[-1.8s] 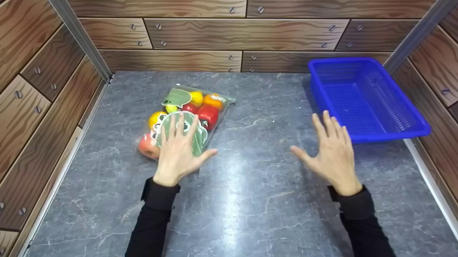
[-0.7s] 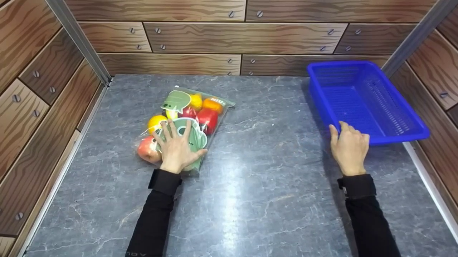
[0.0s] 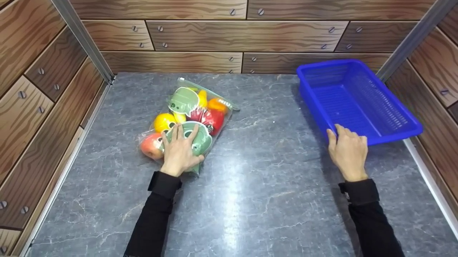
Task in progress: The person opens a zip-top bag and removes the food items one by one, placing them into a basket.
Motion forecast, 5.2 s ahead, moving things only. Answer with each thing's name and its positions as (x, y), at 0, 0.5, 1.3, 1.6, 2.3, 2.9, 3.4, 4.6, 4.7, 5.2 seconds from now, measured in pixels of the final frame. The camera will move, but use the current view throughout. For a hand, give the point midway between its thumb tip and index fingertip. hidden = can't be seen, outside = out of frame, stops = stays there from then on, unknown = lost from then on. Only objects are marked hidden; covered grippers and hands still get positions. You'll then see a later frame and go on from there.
clear zip-top bag with green print: (188, 126) (189, 129) (186, 132) (186, 132) (185, 132) (182, 137) (180, 137) stops
blue plastic basket: (354, 104) (337, 106) (321, 111) (319, 112) (319, 112) (314, 115) (313, 119) stops
yellow pear: (202, 99) (209, 104) (211, 112) (210, 114) (211, 113) (214, 121) (213, 127) stops
small dark red apple: (197, 115) (199, 121) (195, 127) (195, 128) (194, 129) (194, 133) (193, 134) (186, 135) stops
left hand: (209, 144) (204, 151) (192, 155) (191, 153) (219, 140) (210, 149) (203, 155) (214, 156) (212, 156) (206, 155)
right hand: (335, 131) (331, 140) (339, 149) (335, 149) (297, 128) (302, 139) (312, 150) (243, 161) (237, 162) (229, 160)

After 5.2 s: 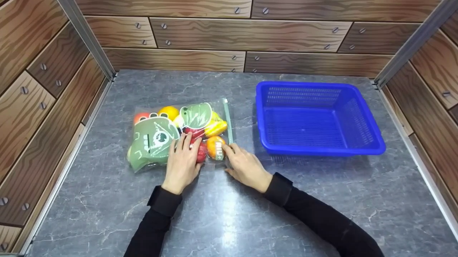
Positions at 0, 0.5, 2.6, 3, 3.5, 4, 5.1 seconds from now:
clear zip-top bag with green print: (181, 136) (183, 136) (248, 162) (254, 164) (251, 162) (251, 164) (250, 166)
yellow pear: (216, 128) (218, 128) (279, 153) (274, 156) (271, 157) (269, 158) (266, 163)
small dark red apple: (191, 133) (194, 132) (258, 171) (253, 166) (250, 166) (249, 170) (246, 175)
yellow banana: hidden hidden (300, 158) (297, 157) (291, 152) (288, 151) (284, 153)
left hand: (209, 154) (222, 154) (215, 133) (222, 126) (258, 132) (280, 130) (299, 127)
right hand: (232, 159) (236, 161) (318, 139) (316, 132) (309, 126) stops

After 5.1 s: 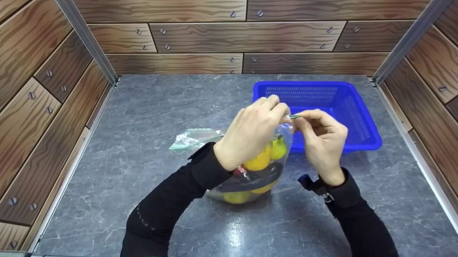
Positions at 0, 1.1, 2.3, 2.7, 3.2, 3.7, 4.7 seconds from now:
clear zip-top bag with green print: (245, 161) (243, 157) (244, 155) (242, 154) (243, 157) (244, 162) (234, 157)
yellow pear: (260, 158) (258, 149) (261, 147) (256, 147) (258, 150) (258, 158) (242, 166)
small dark red apple: (241, 171) (238, 158) (240, 156) (240, 156) (241, 158) (241, 163) (226, 166)
yellow banana: (277, 148) (276, 144) (242, 143) (241, 143) (242, 144) (245, 147) (242, 148)
left hand: (291, 122) (243, 124) (206, 117) (206, 119) (237, 112) (242, 128) (219, 107)
right hand: (302, 121) (311, 118) (277, 126) (251, 120) (253, 128) (255, 139) (262, 171)

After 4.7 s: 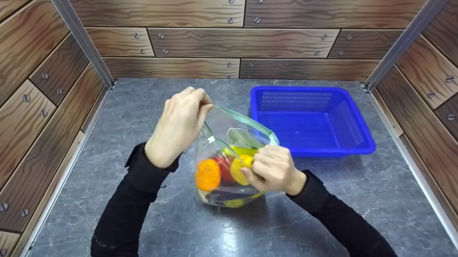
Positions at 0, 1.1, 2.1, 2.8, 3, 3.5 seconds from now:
clear zip-top bag with green print: (233, 161) (238, 172) (242, 173) stops
yellow pear: (242, 170) (262, 172) (270, 147) (285, 105) (280, 110) (276, 114)
small dark red apple: (225, 170) (242, 179) stops
yellow banana: (242, 152) (245, 160) (263, 167) stops
left hand: (219, 111) (238, 124) (238, 125) (231, 123) stops
right hand: (261, 175) (261, 160) (265, 153) (283, 111) (279, 115) (278, 119)

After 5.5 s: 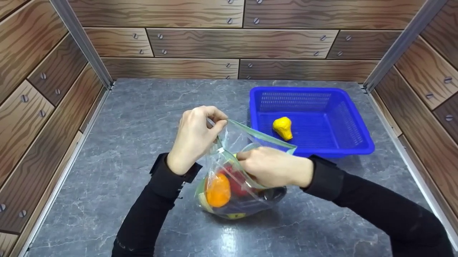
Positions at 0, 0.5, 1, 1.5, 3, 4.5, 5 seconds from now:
clear zip-top bag with green print: (240, 173) (237, 172) (227, 164) (228, 164) (233, 163) stops
small dark red apple: (240, 183) (236, 181) (224, 173) (225, 173) (301, 110) (296, 126) (296, 126)
yellow banana: hidden (236, 154) (224, 148) (225, 147) (248, 159) stops

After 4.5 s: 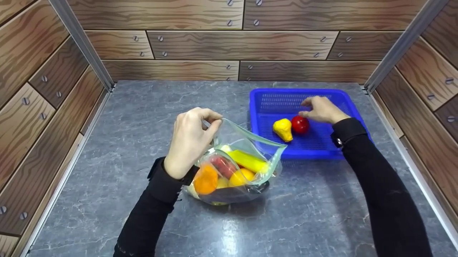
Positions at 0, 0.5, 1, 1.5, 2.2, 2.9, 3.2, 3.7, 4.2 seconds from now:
yellow banana: (248, 161) (249, 160) (240, 157) (235, 154) (236, 154) (246, 161) (263, 158) (312, 130) (317, 115)
right hand: (303, 113) (289, 109) (250, 160) unknown

